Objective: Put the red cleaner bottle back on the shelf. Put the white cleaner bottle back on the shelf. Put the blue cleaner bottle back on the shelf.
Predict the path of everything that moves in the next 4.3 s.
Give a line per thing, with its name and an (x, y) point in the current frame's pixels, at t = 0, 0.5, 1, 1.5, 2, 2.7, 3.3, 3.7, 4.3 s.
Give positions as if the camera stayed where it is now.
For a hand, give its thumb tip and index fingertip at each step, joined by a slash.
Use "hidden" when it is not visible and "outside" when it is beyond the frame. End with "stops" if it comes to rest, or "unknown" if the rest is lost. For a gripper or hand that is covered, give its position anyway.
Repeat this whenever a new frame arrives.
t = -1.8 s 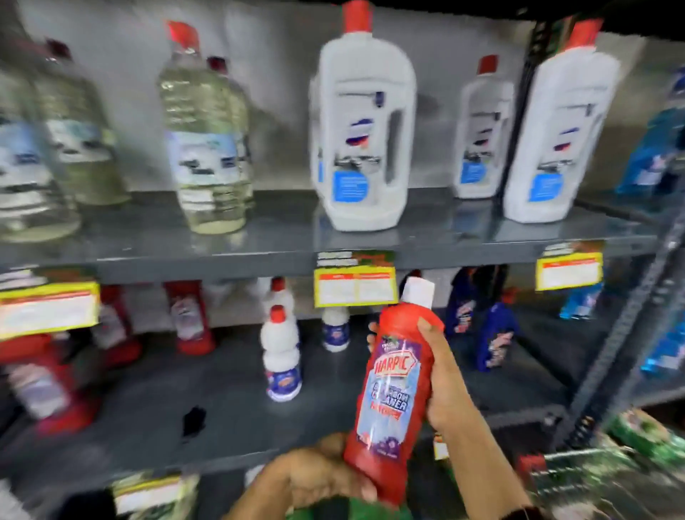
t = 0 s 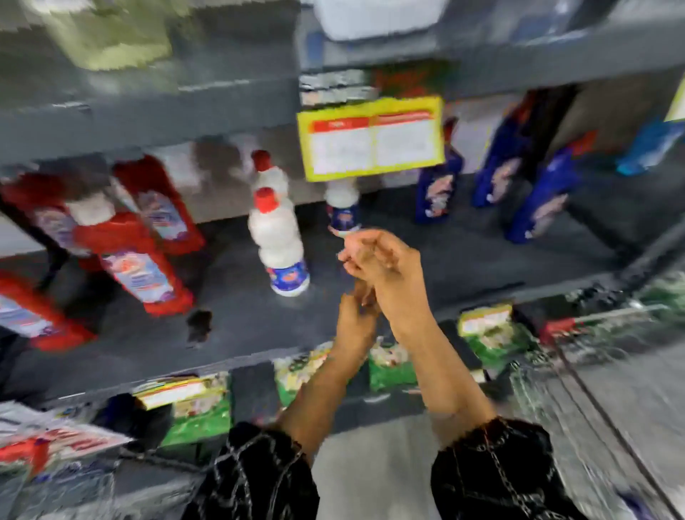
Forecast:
white cleaner bottle with red cap and blue label: (633, 509) (633, 509) (651, 507) outside outside (480, 271) (370, 240) (361, 236) (358, 241)
left hand: (381, 306)/(388, 302) (679, 430)/(661, 433) (627, 499)/(634, 510) (673, 516)/(682, 514) outside (468, 341)/(465, 321) (388, 291)/(362, 271) (383, 284)/(345, 266) (666, 409)/(643, 377)
right hand: (348, 250)/(347, 246) outside (653, 485)/(684, 513) outside outside (479, 261)/(471, 257) (355, 248)/(360, 224) (374, 250)/(382, 215) (662, 360)/(670, 350)

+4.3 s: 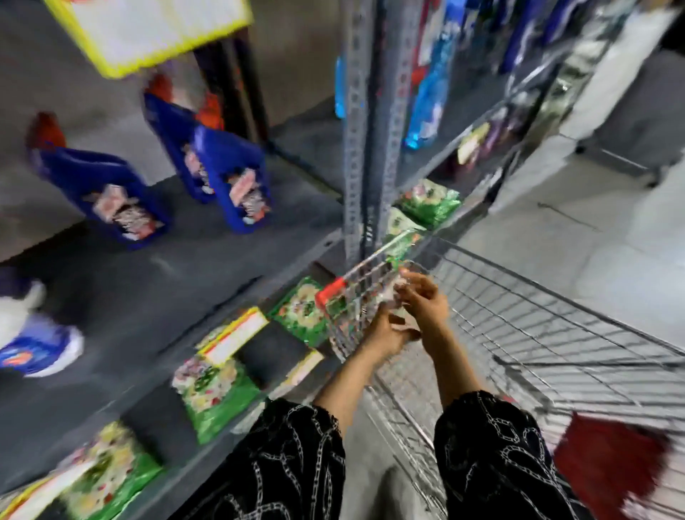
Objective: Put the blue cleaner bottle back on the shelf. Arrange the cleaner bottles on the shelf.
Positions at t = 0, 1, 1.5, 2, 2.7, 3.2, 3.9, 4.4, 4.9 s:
white cleaner bottle with red cap and blue label: (27, 338) (27, 338) (27, 338) (27, 338) (27, 338) (27, 338) (27, 338) (8, 316) (11, 305)
blue Harpic cleaner bottle with red cap: hidden (474, 436) (478, 401) (490, 378) (418, 332) (190, 251) (129, 236) stops
left hand: (415, 333)/(399, 309) (479, 408)/(496, 430) (476, 380)/(485, 396) (481, 361)/(486, 364) (390, 311)/(406, 305) (157, 261)/(165, 242) (127, 281)/(112, 262) (10, 418)/(35, 391) outside
right hand: (397, 293)/(397, 282) (494, 440)/(480, 443) (512, 410)/(479, 402) (525, 387)/(498, 381) (463, 344)/(434, 320) (221, 247)/(215, 249) (186, 252)/(188, 243) (41, 374)/(65, 331) outside/(53, 309)

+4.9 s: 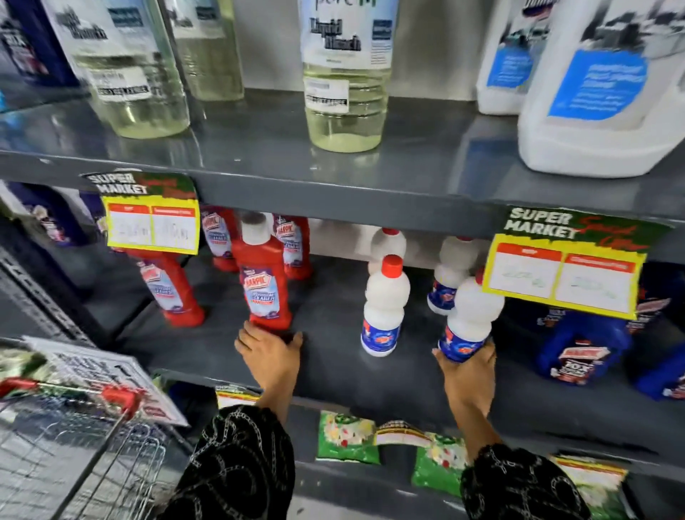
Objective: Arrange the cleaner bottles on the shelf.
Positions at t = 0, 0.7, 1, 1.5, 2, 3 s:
red Harpic bathroom cleaner bottle: (262, 280) (259, 283) (261, 283) (261, 283) (257, 295) (257, 295)
left hand: (303, 339)/(247, 331) (289, 333)/(242, 324) (290, 333)/(242, 328) (292, 333)/(240, 329) (333, 372)/(331, 370) (565, 386)/(531, 364)
right hand: (431, 351)/(484, 337) (426, 357)/(479, 335) (428, 360)/(474, 347) (425, 358)/(473, 347) (487, 395)/(496, 378) (587, 390)/(589, 373)

